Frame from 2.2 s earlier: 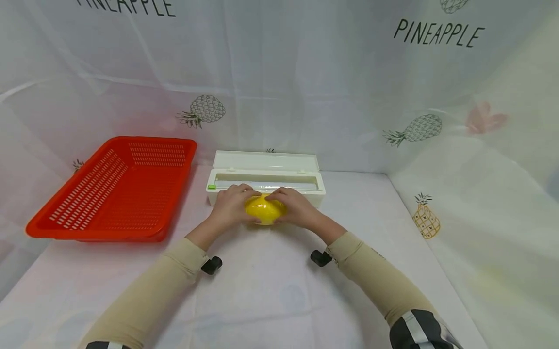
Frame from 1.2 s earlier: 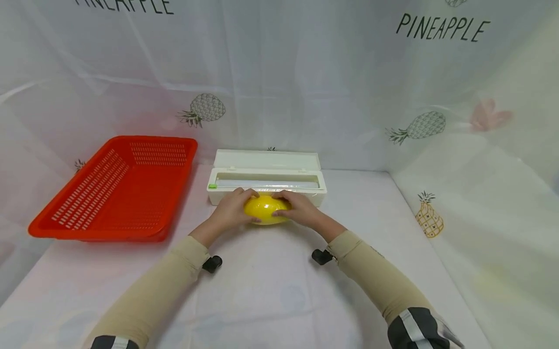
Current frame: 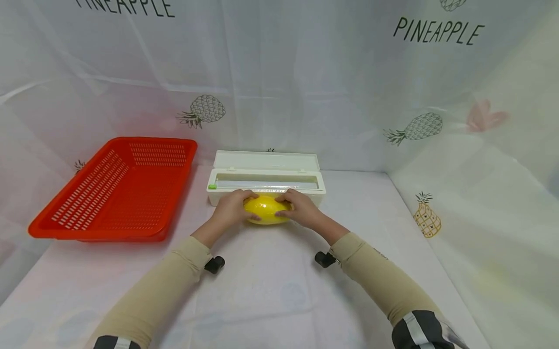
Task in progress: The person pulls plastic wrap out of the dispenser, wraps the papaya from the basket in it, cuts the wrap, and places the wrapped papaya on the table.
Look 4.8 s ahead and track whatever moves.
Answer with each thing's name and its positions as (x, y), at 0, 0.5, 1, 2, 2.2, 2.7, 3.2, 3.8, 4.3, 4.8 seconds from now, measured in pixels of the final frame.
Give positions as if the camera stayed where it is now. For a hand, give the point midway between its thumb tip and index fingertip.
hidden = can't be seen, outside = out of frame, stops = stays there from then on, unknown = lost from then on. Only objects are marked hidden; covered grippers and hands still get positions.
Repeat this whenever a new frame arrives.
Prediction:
green slide cutter: (212, 186) (212, 186) (212, 186) (212, 186) (212, 186) (212, 186) (211, 187) (218, 187) (237, 185) (250, 186)
left hand: (258, 209) (256, 210) (247, 198) (218, 187) stops
right hand: (275, 209) (274, 211) (273, 211) (253, 198) (237, 193) (219, 192) (218, 192) (220, 193) (236, 194) (248, 193)

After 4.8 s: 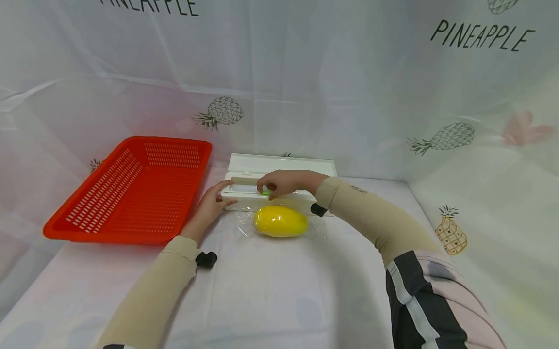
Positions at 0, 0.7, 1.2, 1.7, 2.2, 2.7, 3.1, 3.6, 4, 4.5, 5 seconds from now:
green slide cutter: (266, 192) (280, 193) (290, 194) (310, 195) (314, 195) (315, 196) (318, 195) (331, 196) (334, 196) (340, 198) hidden
right hand: (264, 199) (279, 200) (290, 201) (310, 203) (316, 205) (317, 206) (319, 206) (333, 208) (336, 208) (342, 210) (329, 198)

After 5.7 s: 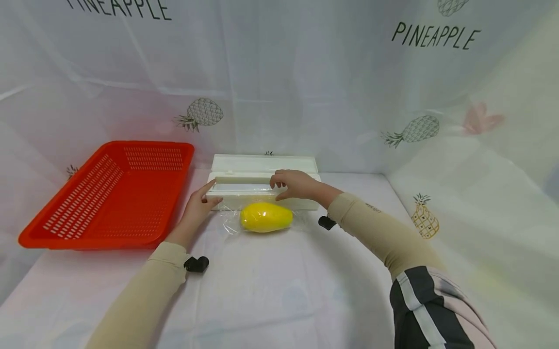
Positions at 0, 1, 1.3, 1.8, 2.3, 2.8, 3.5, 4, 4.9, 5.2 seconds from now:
left hand: (216, 189) (216, 195) (214, 199) (215, 199) (245, 199) (246, 203) (247, 206) (254, 213) (255, 219) (256, 214)
right hand: (274, 197) (270, 196) (271, 195) (271, 195) (271, 195) (269, 196) (275, 200) (272, 215) stops

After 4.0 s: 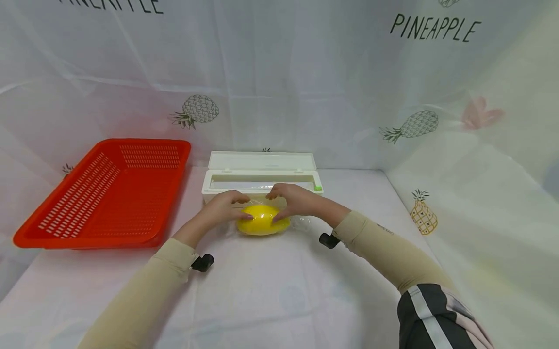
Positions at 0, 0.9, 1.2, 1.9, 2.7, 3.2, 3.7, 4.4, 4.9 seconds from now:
yellow papaya: (263, 220) (264, 222) (265, 220) (265, 218) (260, 220) (259, 220) (259, 224) (263, 235) (265, 238)
clear plastic wrap sheet: (263, 216) (264, 221) (265, 219) (265, 218) (260, 220) (259, 220) (259, 224) (260, 238) (266, 242)
left hand: (251, 210) (252, 217) (254, 211) (252, 209) (254, 215) (253, 218) (253, 226) (252, 225) (265, 238)
right hand: (269, 212) (273, 216) (274, 213) (273, 215) (263, 217) (260, 219) (263, 227) (271, 242) (274, 245)

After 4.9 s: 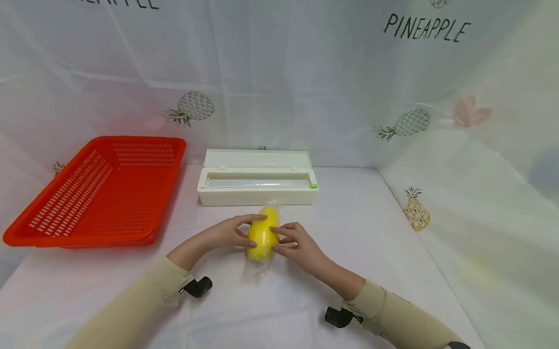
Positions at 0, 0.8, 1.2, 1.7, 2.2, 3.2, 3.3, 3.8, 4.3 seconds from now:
left hand: (262, 235) (256, 245) (257, 240) (257, 239) stops
right hand: (271, 242) (268, 248) (274, 271) (265, 273) (271, 274) (266, 288) (267, 291) (269, 285) (269, 279)

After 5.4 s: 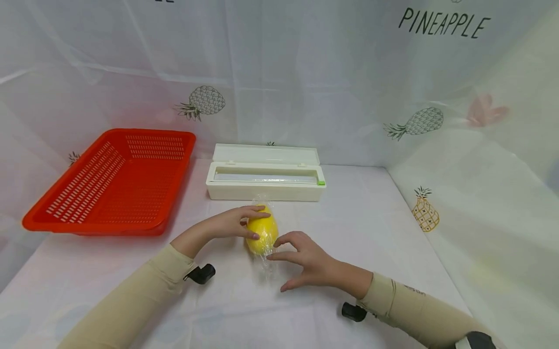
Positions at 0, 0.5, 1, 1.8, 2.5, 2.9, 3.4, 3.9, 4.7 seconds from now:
yellow papaya: (262, 231) (262, 231) (262, 230) (269, 228) (271, 227) stops
clear plastic wrap sheet: (263, 238) (262, 236) (263, 236) (269, 233) (272, 229) stops
left hand: (264, 229) (265, 229) (266, 234) (266, 261) (269, 259) (268, 247) (273, 232) (266, 239) (263, 242)
right hand: (274, 279) (269, 270) (272, 269) (278, 266) (284, 248) (281, 255) (285, 232) (280, 234) (284, 214)

